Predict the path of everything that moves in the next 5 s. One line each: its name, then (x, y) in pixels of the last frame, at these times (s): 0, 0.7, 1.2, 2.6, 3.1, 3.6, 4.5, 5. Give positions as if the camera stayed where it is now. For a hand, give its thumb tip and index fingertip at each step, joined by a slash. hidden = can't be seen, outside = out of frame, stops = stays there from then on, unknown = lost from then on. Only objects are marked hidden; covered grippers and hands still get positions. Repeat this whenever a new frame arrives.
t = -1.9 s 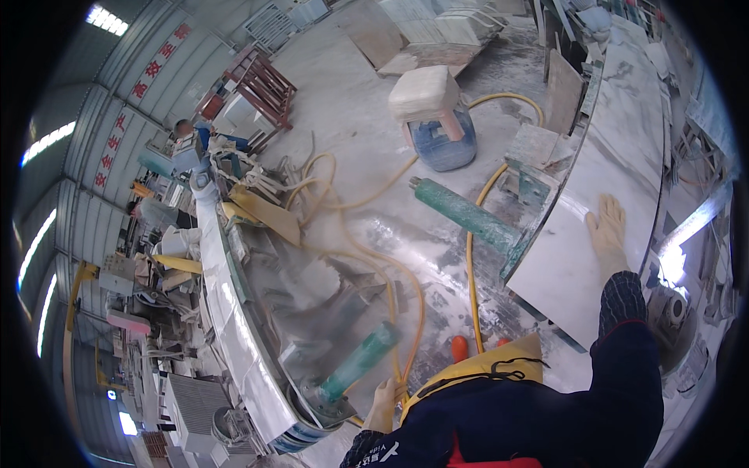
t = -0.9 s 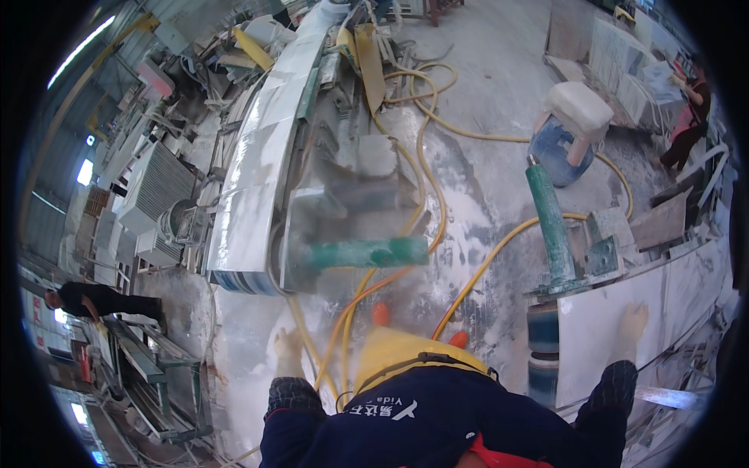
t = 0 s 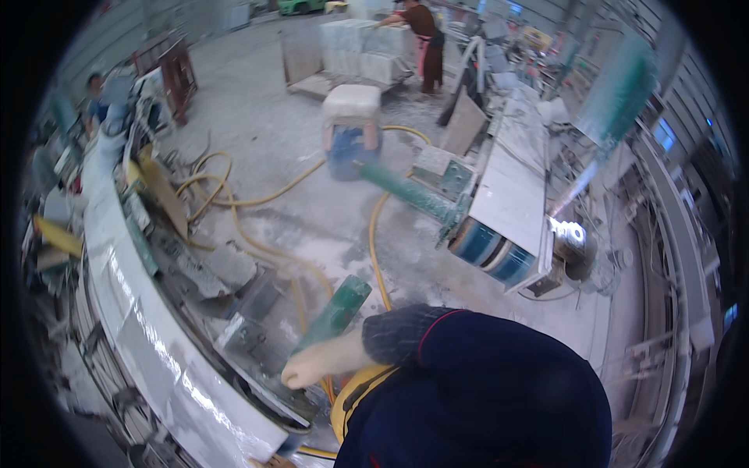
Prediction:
white marble tile with dark gray veins: (234, 425) (231, 434) (233, 446) (489, 217) (516, 238) (513, 245) (510, 241) (509, 237)
left hand: (252, 463)/(255, 452) (273, 457)/(274, 449) (274, 458)/(275, 449) (387, 252)/(382, 259) (434, 243)/(428, 255) (444, 245)/(437, 257) (441, 238)/(434, 251) (441, 239)/(435, 248)
right hand: (293, 383)/(291, 383) (252, 394)/(245, 380) (247, 420)/(251, 408) (503, 277)/(490, 271) (508, 316)/(498, 308) (504, 323)/(499, 315) (506, 311)/(499, 306) (507, 306)/(497, 306)

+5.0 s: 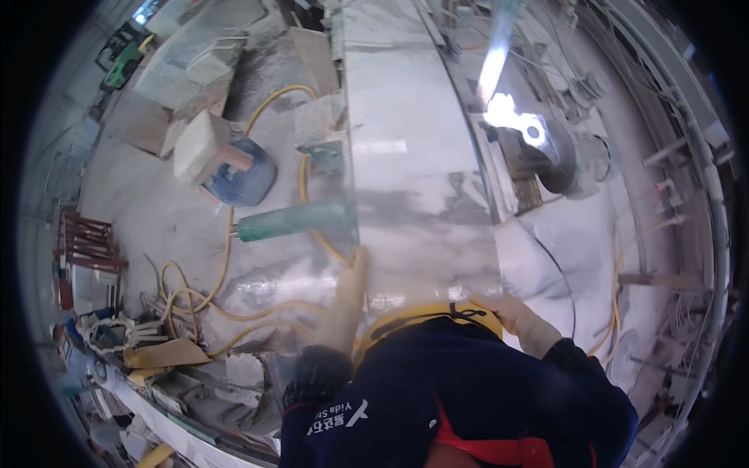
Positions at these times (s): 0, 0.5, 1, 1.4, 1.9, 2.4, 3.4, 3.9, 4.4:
white marble tile with dark gray veins: (426, 242) (436, 234) (431, 227) (432, 225) (431, 221) (427, 215) (433, 211) (433, 196) (429, 194)
left hand: (362, 251)/(367, 252) (380, 274)/(384, 274) (380, 260)/(392, 267) (378, 255)/(380, 258) (392, 261)/(378, 251) (373, 246)/(380, 251) outside outside outside
right hand: (477, 297)/(468, 293) (499, 263)/(493, 254) (485, 253)/(490, 226) (400, 287)/(389, 260) (441, 282)/(435, 252) (474, 289)/(474, 281) (434, 261)/(421, 269) (440, 248)/(429, 253) (442, 249)/(430, 253)

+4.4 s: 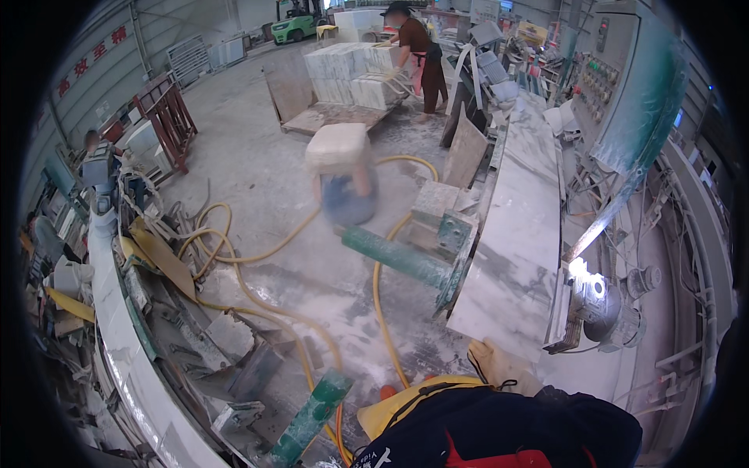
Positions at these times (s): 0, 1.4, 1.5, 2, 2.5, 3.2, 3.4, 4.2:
white marble tile with dark gray veins: (503, 301) (506, 295) (507, 294) (508, 290) (507, 287) (511, 283) (511, 283) (514, 263)
left hand: outside outside outside/(221, 467) (235, 467)/(220, 465) outside outside outside outside
right hand: (489, 347)/(475, 347) (487, 330)/(470, 332) (485, 329)/(468, 331) (482, 329)/(469, 324) (483, 326)/(476, 322) (487, 318)/(474, 321) (485, 319)/(477, 320) (471, 361)/(469, 361)

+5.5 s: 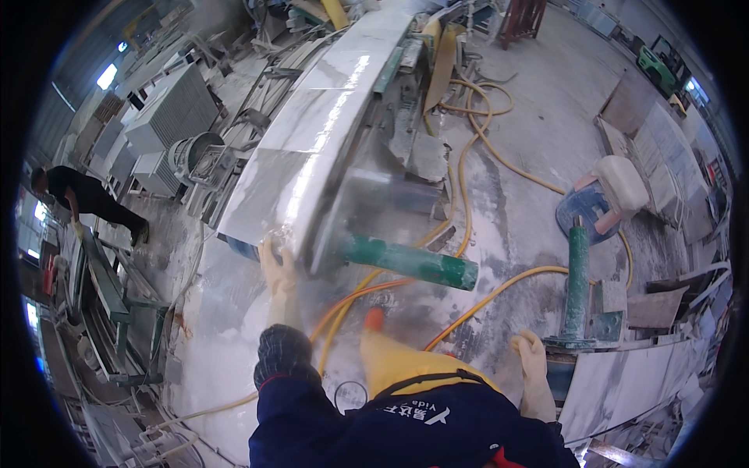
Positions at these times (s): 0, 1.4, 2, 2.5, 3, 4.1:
gray and white marble tile with a brown patch: (269, 201) (239, 197) (493, 274) (555, 412) (552, 417) (555, 405)
left hand: (281, 250)/(267, 239) (258, 254)/(265, 257) (399, 218)/(405, 219) (545, 331)/(538, 331) (552, 346)/(542, 345) (561, 346)/(557, 342)
right hand: (520, 341)/(521, 332) (280, 241)/(288, 239) (478, 352)/(468, 345) (482, 437)/(480, 429) (471, 438)/(467, 430) (481, 426)/(478, 417)

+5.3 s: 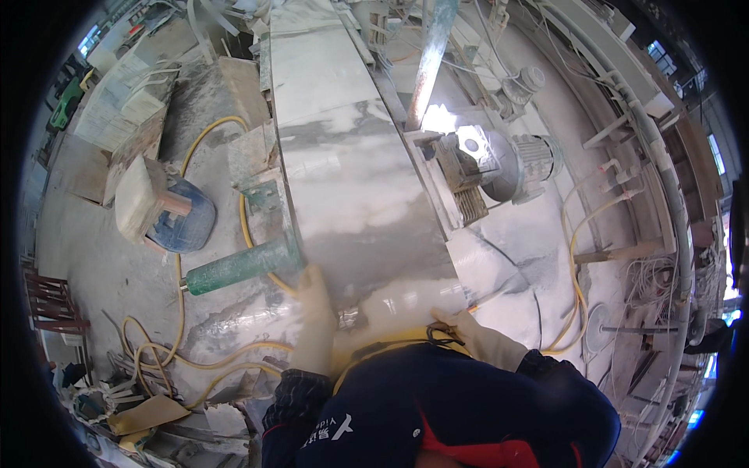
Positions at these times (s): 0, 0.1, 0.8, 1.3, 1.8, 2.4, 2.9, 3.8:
gray and white marble tile with a brown patch: (380, 263) (378, 265) (382, 265) (383, 258) (384, 245) (381, 237) (380, 233) (377, 227)
left hand: (315, 267)/(317, 265) (314, 270)/(318, 266) (337, 309)/(350, 307) (331, 305)/(336, 299) outside outside outside outside
right hand: (432, 312)/(428, 315) (431, 312)/(427, 318) (428, 296)/(412, 303) (392, 308)/(380, 313) (392, 308)/(386, 307) (399, 287)/(393, 290) (396, 282)/(388, 283) (391, 277)/(383, 279)

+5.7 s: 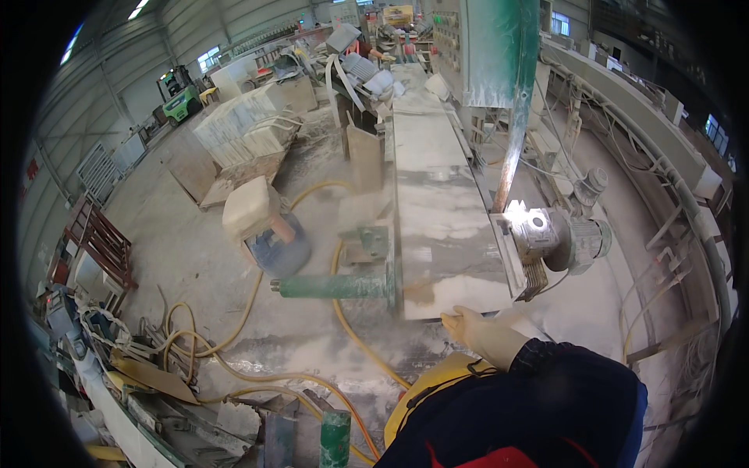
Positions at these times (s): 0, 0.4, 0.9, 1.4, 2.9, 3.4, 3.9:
gray and white marble tile with a brown patch: (454, 273) (455, 269) (454, 263) (453, 261) (451, 253) stops
right hand: (456, 308)/(447, 311) (456, 306)/(447, 309) (459, 302)/(449, 308) (462, 297)/(453, 303) (457, 291)/(453, 293) (419, 352)/(412, 342) (460, 354)/(465, 348)

